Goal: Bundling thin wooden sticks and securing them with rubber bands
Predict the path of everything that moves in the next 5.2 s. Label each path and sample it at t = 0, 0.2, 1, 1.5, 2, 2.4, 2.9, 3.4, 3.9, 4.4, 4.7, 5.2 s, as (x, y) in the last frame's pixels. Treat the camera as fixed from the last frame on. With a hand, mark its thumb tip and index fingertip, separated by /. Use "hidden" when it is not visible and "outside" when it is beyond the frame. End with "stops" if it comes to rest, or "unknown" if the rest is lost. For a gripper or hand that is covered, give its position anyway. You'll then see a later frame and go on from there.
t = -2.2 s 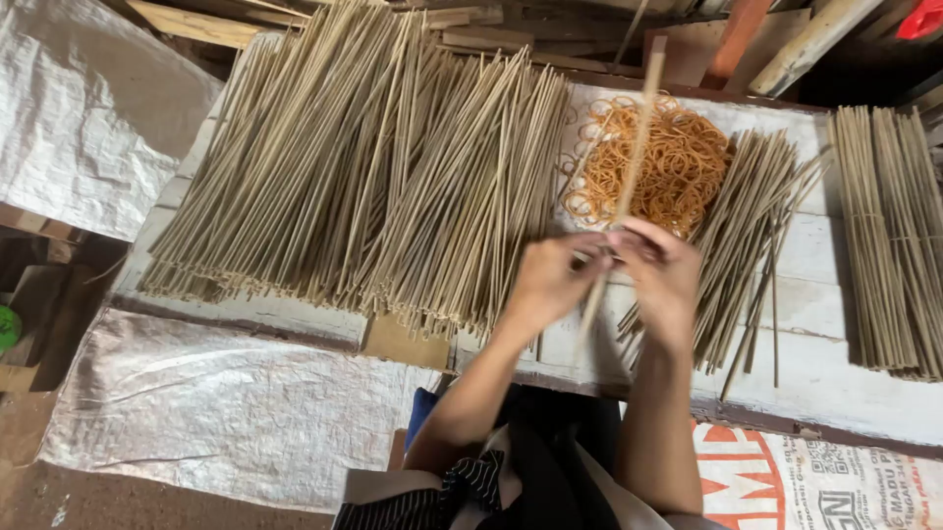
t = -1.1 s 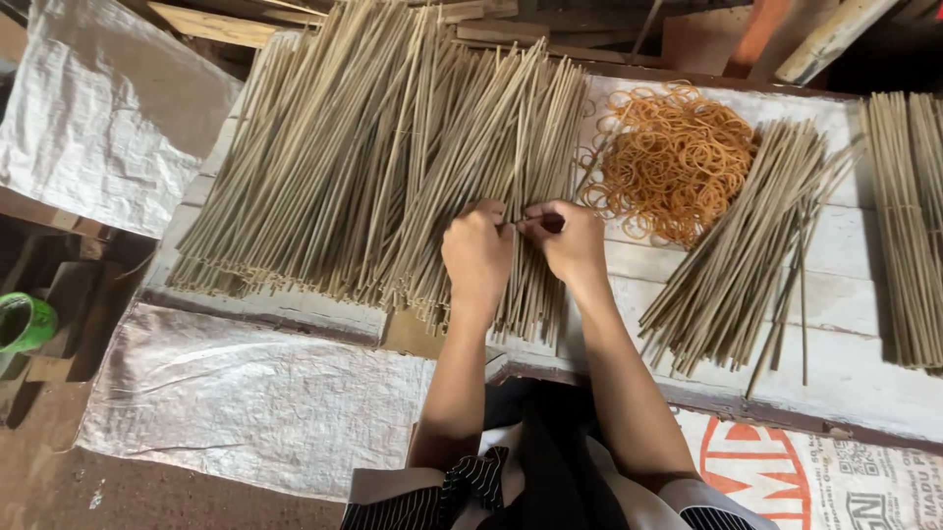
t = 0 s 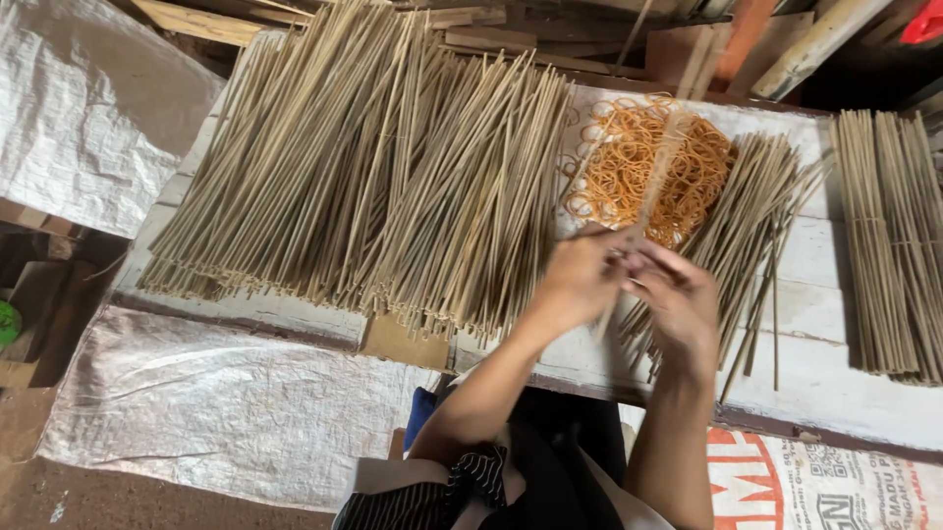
small bunch of thin wooden sticks: (651, 199) (735, 238) hidden hidden hidden hidden hidden hidden hidden hidden hidden hidden
small bunch of thin wooden sticks: hidden hidden hidden hidden (515, 209) (522, 214) (715, 256) (714, 255) hidden hidden hidden hidden
left hand: (629, 271)/(645, 241) (703, 293)/(716, 262) (499, 237)/(495, 228) (501, 236)/(493, 235) (509, 222)/(497, 239) (513, 248)/(511, 236) (694, 301)/(714, 263) (692, 294)/(689, 306) (454, 246)/(450, 229) (504, 234)/(507, 227) (508, 249)/(512, 240) (521, 256)/(522, 246)
right hand: (621, 273)/(638, 242) (705, 277)/(714, 263) (547, 256)/(543, 240) (510, 252)/(501, 243) (505, 246)/(501, 237) (514, 262)/(516, 249) (699, 291)/(703, 277) (706, 286)/(715, 274) (502, 255)/(509, 260) (523, 242)/(524, 241) (527, 248)/(535, 238) (525, 252)/(532, 245)

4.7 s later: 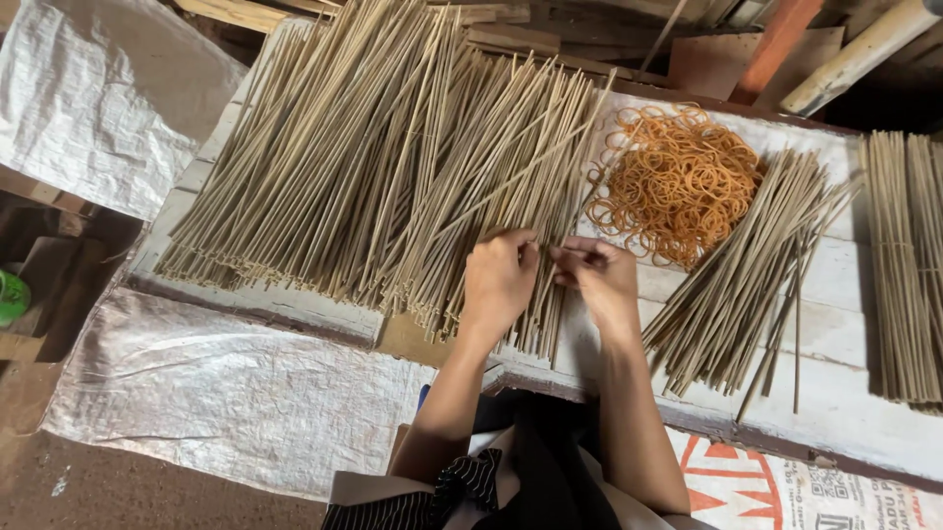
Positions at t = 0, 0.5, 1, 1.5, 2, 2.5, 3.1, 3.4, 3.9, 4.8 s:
small bunch of thin wooden sticks: (560, 209) (560, 214) (682, 213) (739, 269) hidden hidden hidden hidden hidden hidden
small bunch of thin wooden sticks: hidden hidden hidden hidden hidden (556, 162) (725, 239) (746, 264) hidden hidden
left hand: (536, 254)/(541, 244) (549, 261)/(550, 251) (673, 305)/(678, 285) (717, 333)/(714, 292) (463, 237)/(471, 227) (516, 204)/(522, 195) (701, 298)/(712, 276) (721, 309)/(733, 290) (537, 255)/(525, 261) (520, 261)/(521, 256)
right hand: (553, 253)/(561, 243) (551, 257)/(558, 249) (662, 265)/(672, 252) (718, 307)/(739, 300) (558, 263)/(562, 255) (555, 257)/(566, 242) (709, 278)/(721, 260) (728, 290)/(742, 279) (612, 270)/(619, 256) (560, 258)/(567, 243)

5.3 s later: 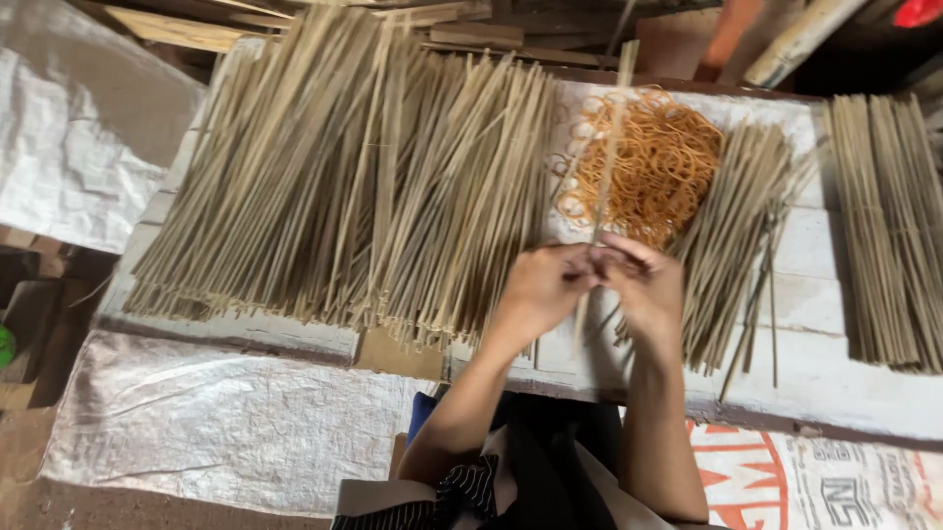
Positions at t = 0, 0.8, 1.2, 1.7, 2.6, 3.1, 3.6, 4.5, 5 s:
bundle of thin wooden sticks: (725, 247) (725, 247) (745, 256) (744, 258) (748, 269) (771, 315) (758, 183) (739, 181) (590, 163)
left hand: (597, 282)/(600, 260) (694, 306)/(665, 276) (737, 346)/(716, 287) (728, 300)/(700, 270) (735, 218)/(719, 232) (679, 157)/(702, 159) (837, 138)/(813, 108) (797, 198)/(786, 158) (635, 183)/(706, 133)
right hand: (598, 259)/(603, 238) (786, 269)/(785, 285) (710, 262)/(737, 288) (715, 278)/(746, 294) (719, 312)/(726, 308) (746, 373)/(750, 367) (704, 217)/(737, 175) (661, 216)/(692, 174) (668, 186)/(677, 172)

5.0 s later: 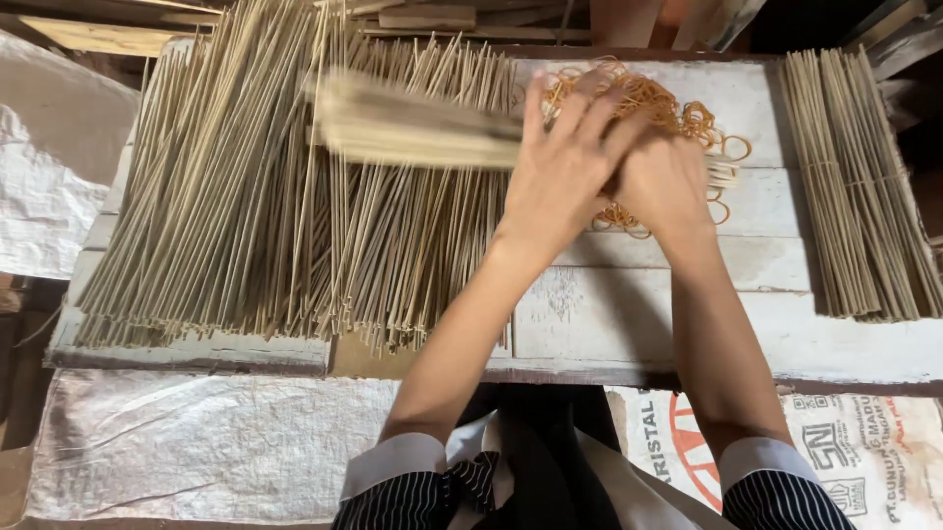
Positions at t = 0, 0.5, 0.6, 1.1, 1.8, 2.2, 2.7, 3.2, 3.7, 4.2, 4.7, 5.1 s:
bundle of thin wooden sticks: (542, 144) (497, 185) (493, 183) (527, 195) (488, 215) (489, 239) (547, 258) (554, 247) (484, 332) (522, 279) (541, 245) (549, 246)
orange rubber band: hidden hidden hidden hidden (728, 255) (696, 223) (653, 235) (550, 256) (551, 318) (589, 266) (591, 236) (587, 227)
left hand: (586, 162)/(649, 105) (526, 179)/(537, 185) (522, 169)/(531, 174) (552, 196)/(559, 196) (502, 189)/(518, 189) (496, 219)/(528, 203) (546, 273)/(565, 211) (507, 250)/(555, 194) (453, 339)/(552, 288) (538, 270)/(550, 264) (484, 252)/(495, 251) (514, 234)/(530, 228)
right hand: (622, 162)/(630, 147) (683, 177)/(709, 135) (708, 187)/(706, 180) (598, 211)/(599, 199) (700, 254)/(724, 230) (661, 269)/(682, 183) (631, 305)/(611, 189) (688, 308)/(663, 375) (761, 382)/(701, 216) (592, 291)/(609, 255) (567, 264)/(568, 194) (534, 261)/(555, 214)

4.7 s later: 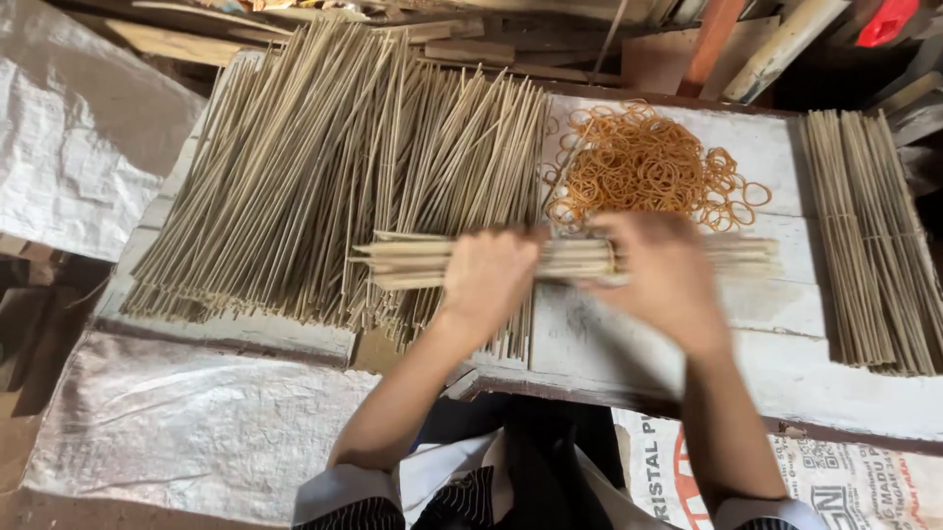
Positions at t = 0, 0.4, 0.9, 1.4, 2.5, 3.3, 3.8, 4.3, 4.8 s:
bundle of thin wooden sticks: (567, 258) (572, 260) (582, 196) (564, 217) (603, 245) (829, 223) (830, 224) (814, 233) (814, 233)
orange rubber band: (611, 258) (609, 248) (605, 235) (583, 245) (607, 255) (827, 207) (826, 210) hidden hidden
left hand: (509, 264)/(519, 265) (539, 250)/(554, 246) (614, 163)/(555, 121) (559, 162)/(558, 160) (629, 261)/(589, 227) (797, 252)/(783, 219) (803, 250)/(800, 218) (607, 280)/(600, 267) (414, 260)/(402, 241)
right hand: (586, 284)/(592, 218) (555, 278)/(577, 236) (593, 292)/(613, 300) (565, 310)/(591, 309) (616, 335)/(645, 276) (810, 254)/(840, 244) (809, 264)/(831, 236) (619, 273)/(617, 258) (440, 226)/(440, 222)

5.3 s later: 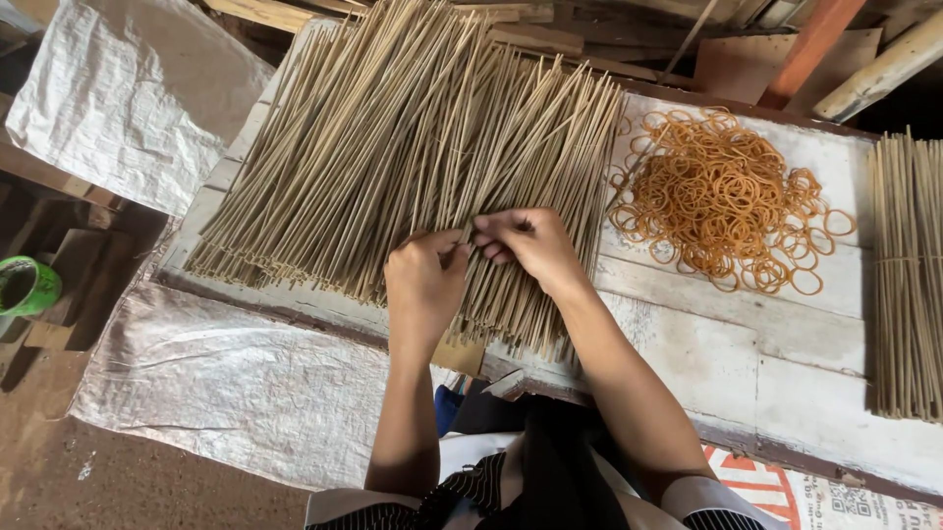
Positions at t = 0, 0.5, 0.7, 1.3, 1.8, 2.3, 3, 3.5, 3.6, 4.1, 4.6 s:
small bunch of thin wooden sticks: (479, 199) (489, 210) (504, 206) (784, 293) stops
small bunch of thin wooden sticks: hidden hidden hidden hidden hidden hidden hidden (555, 210) (598, 227) (740, 267) (766, 305)
left hand: (467, 251)/(464, 241) (473, 280)/(473, 266) (508, 289)/(502, 274) (758, 382)/(752, 359) (755, 384)/(743, 362) (464, 261)/(460, 250) (455, 261)/(458, 250) (567, 294)/(569, 260) (610, 310)/(608, 278) (706, 349)/(710, 321) (736, 371)/(737, 340)
right hand: (479, 226)/(477, 228) (488, 246)/(487, 240) (504, 255)/(505, 242) (756, 352)/(766, 344) (762, 355)/(777, 351) (525, 269)/(521, 258) (485, 257)/(492, 234) (553, 262)/(560, 243) (596, 281)/(601, 261) (713, 321)/(725, 307) (744, 354)/(760, 341)

